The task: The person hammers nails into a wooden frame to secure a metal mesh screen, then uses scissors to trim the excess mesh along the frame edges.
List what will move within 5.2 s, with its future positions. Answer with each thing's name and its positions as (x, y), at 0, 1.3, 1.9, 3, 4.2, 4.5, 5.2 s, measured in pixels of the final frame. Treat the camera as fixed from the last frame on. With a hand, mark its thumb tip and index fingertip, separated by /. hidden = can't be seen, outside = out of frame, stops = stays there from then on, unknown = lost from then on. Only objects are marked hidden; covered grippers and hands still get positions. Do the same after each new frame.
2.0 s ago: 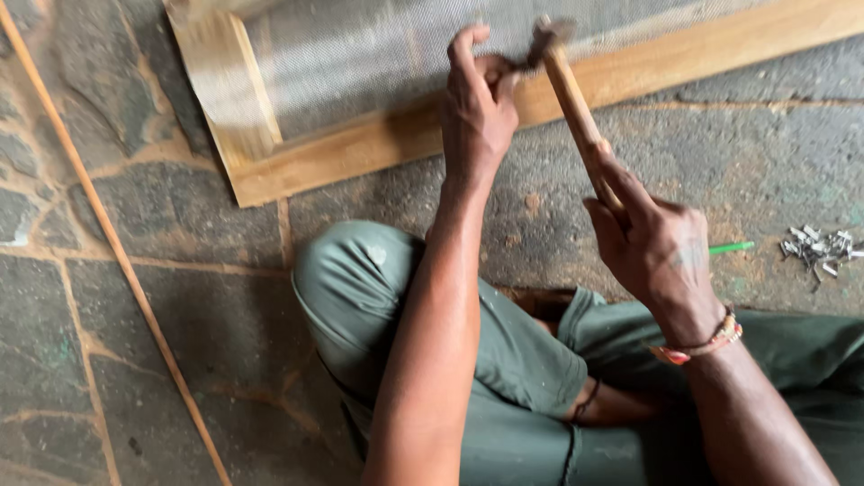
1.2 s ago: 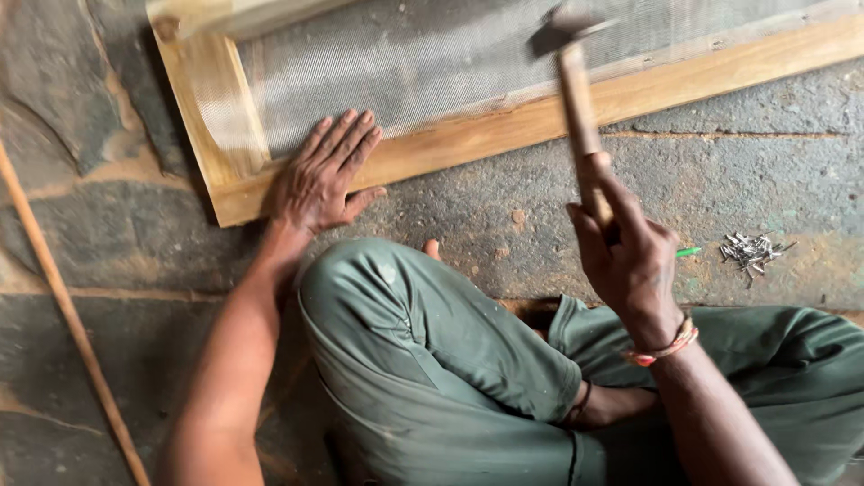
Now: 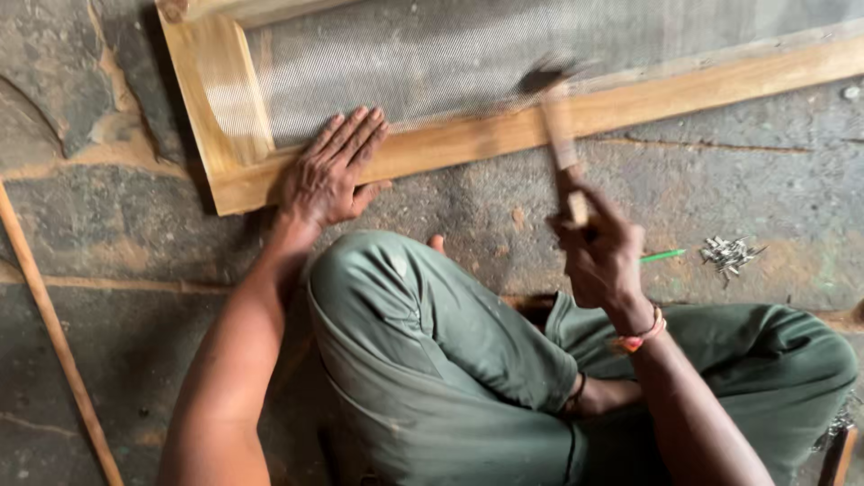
wooden-handled hammer: (563, 149) (540, 153) outside outside outside outside outside
wooden frame with mesh screen: (513, 54) (513, 54) (580, 34) (860, 109) (663, 127) stops
left hand: (389, 189)/(381, 126) (390, 192)/(376, 125) (177, 101)/(188, 148) (434, 62)/(417, 39) (721, 253)/(718, 248) (727, 265)/(734, 255) (713, 252)/(724, 252)
right hand: (560, 219)/(582, 174) (553, 219)/(561, 170) outside outside outside outside outside

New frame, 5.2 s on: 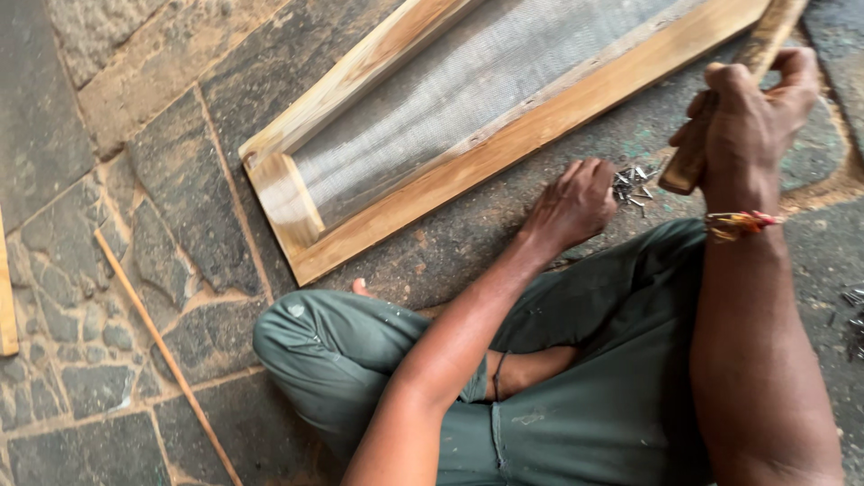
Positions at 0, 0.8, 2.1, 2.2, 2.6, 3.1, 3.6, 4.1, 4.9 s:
wooden-handled hammer: (756, 57) (705, 78) (456, 159) (456, 160) (456, 158) (446, 175) (438, 199) (432, 195) (423, 203)
left hand: (598, 188)/(605, 184) (456, 179)/(458, 174) (421, 161)/(416, 151) (420, 162)/(416, 150) (422, 163)/(417, 154) (421, 162)/(413, 153) (422, 166)/(406, 153) (417, 162)/(394, 145) (394, 168)/(372, 153)
right hand: (726, 81)/(756, 63) (679, 99)/(696, 76) (484, 199)/(465, 156) (484, 199)/(464, 156) (485, 199)/(467, 155) (475, 230)/(467, 182) (463, 250)/(453, 207) (459, 247)/(447, 208) (442, 257)/(431, 217)

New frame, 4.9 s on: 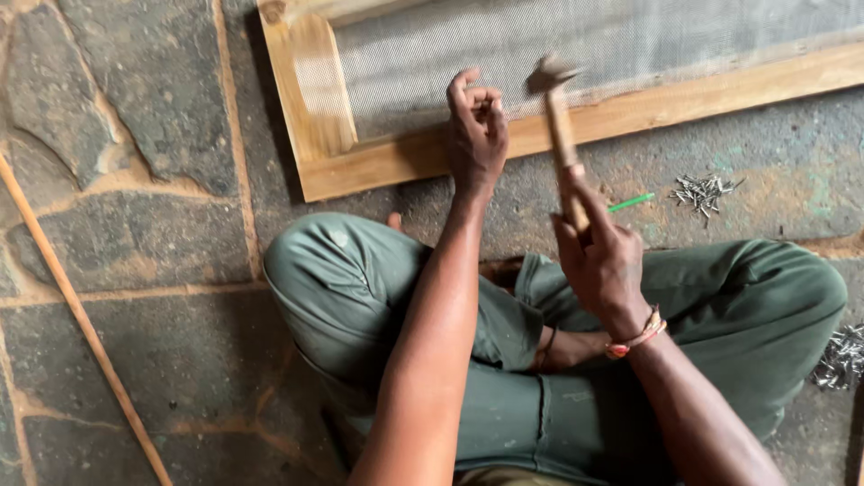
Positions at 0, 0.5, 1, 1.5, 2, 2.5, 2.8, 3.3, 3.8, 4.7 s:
wooden-handled hammer: (564, 149) (564, 164) (543, 160) (551, 157) (529, 157) (562, 151) (560, 152) (558, 158) (560, 142) (527, 160)
left hand: (491, 93)/(472, 65) (495, 89)/(474, 62) (485, 100)/(470, 77) (486, 92)/(462, 64) (707, 180)/(707, 186) (685, 185)/(670, 194) (693, 197)/(689, 195) (696, 197)/(688, 191) (697, 163)/(703, 147) (459, 116)/(457, 114)
right hand: (556, 217)/(575, 168) (557, 215)/(581, 163) (556, 218)/(564, 173) (559, 220)/(561, 172) (534, 240)/(543, 191) (552, 228)/(578, 168) (548, 223)/(575, 167) (549, 223)/(573, 169) (556, 221)/(577, 167) (539, 221)/(540, 176)

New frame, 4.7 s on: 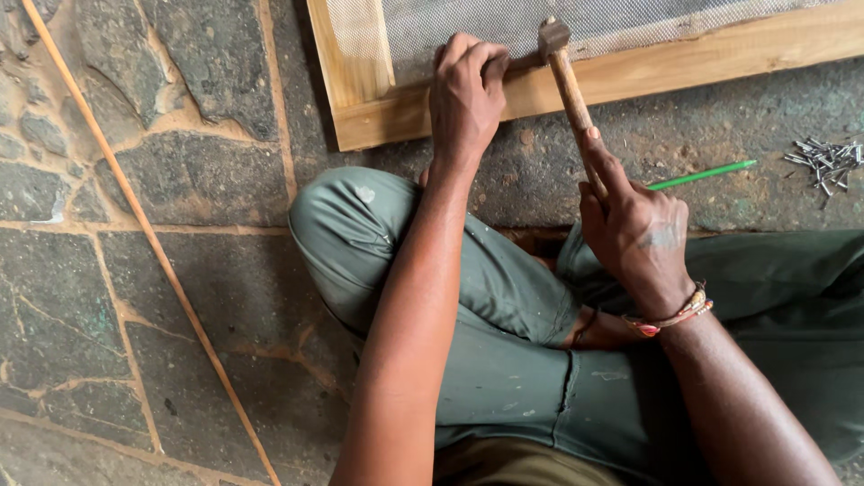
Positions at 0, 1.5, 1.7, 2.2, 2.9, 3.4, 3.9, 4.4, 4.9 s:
wooden-handled hammer: (578, 115) (575, 118) (554, 121) (558, 117) (640, 228) (746, 160) (680, 81) (668, 76) (660, 80)
wooden frame with mesh screen: (621, 20) (621, 20) (621, 20) (621, 20) outside outside outside outside outside
left hand: (503, 56)/(500, 54) (499, 65)/(496, 68) (494, 64)/(496, 69) (498, 68)/(494, 71) outside outside/(445, 17) (477, 7)/(453, 38) (477, 11)/(452, 39) (475, 7)/(449, 32)
right hand: (584, 190)/(591, 136) (580, 190)/(590, 136) (568, 192)/(572, 137) (566, 194)/(578, 144) (617, 262)/(659, 205) (700, 183)/(771, 133) (639, 149)/(699, 82) (645, 141)/(684, 89) (642, 143)/(677, 92)

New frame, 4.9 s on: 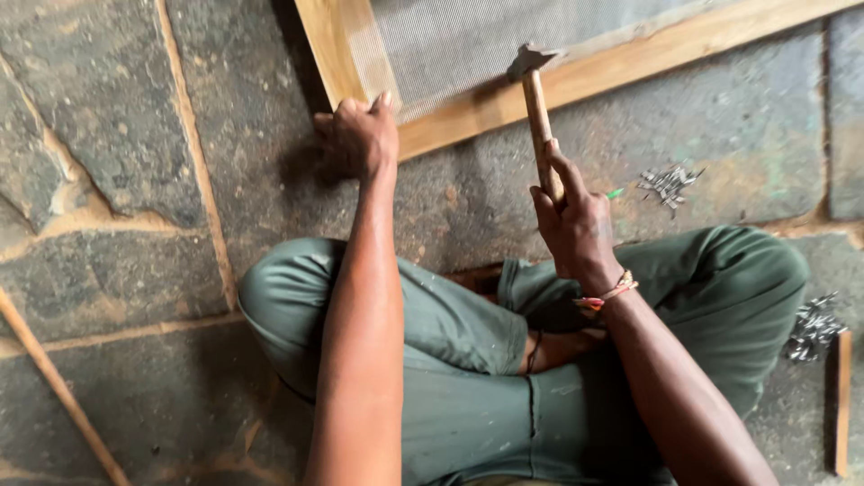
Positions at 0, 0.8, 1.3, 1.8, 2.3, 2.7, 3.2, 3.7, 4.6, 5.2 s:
wooden-handled hammer: (544, 142) (542, 149) (544, 140) (554, 123) (556, 129) (530, 136) (493, 153) (506, 143) (518, 126) (519, 125)
wooden frame with mesh screen: (594, 20) (596, 17) (590, 17) (594, 17) (601, 27) (542, 51) stops
left hand: (390, 97)/(370, 116) (391, 95)/(369, 112) (392, 92)/(371, 112) (392, 91)/(372, 109) (387, 97)/(372, 118) (463, 70)/(441, 56) (667, 165)/(677, 168) (707, 172)/(702, 174) (451, 77)/(450, 69) (449, 88)/(450, 69)
right hand: (543, 189)/(558, 149) (535, 192)/(559, 144) (537, 188)/(562, 142) (540, 188)/(559, 146) (545, 200)/(560, 157) (530, 201)/(548, 151) (508, 220)/(514, 176) (516, 216)/(521, 168) (529, 184)/(532, 142) (527, 180)/(532, 141)

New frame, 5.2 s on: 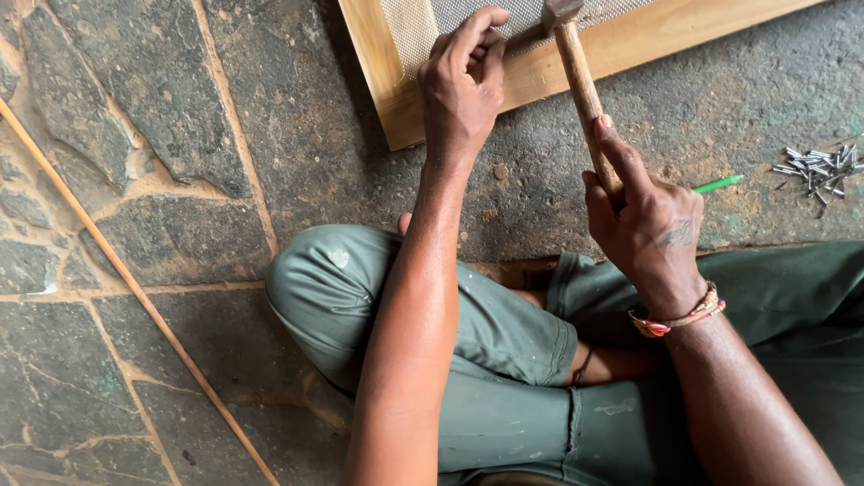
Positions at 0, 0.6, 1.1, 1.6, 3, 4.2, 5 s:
wooden-handled hammer: (587, 101) (582, 102) (555, 112) (552, 116) (557, 128) (530, 136) (525, 158)
wooden frame with mesh screen: (621, 16) (621, 16) (621, 16) (606, 11) outside outside outside
left hand: (498, 42)/(498, 16) (498, 44)/(491, 17) (492, 48)/(480, 15) (442, 54)/(373, 32) (440, 44)/(377, 33) (444, 55)/(382, 44) (794, 170)/(803, 166)
right hand: (590, 177)/(602, 126) (582, 184)/(602, 128) (566, 192)/(576, 139) (558, 199)/(571, 150) (543, 203)/(574, 153) (549, 209)/(547, 162) (537, 232)/(532, 189)

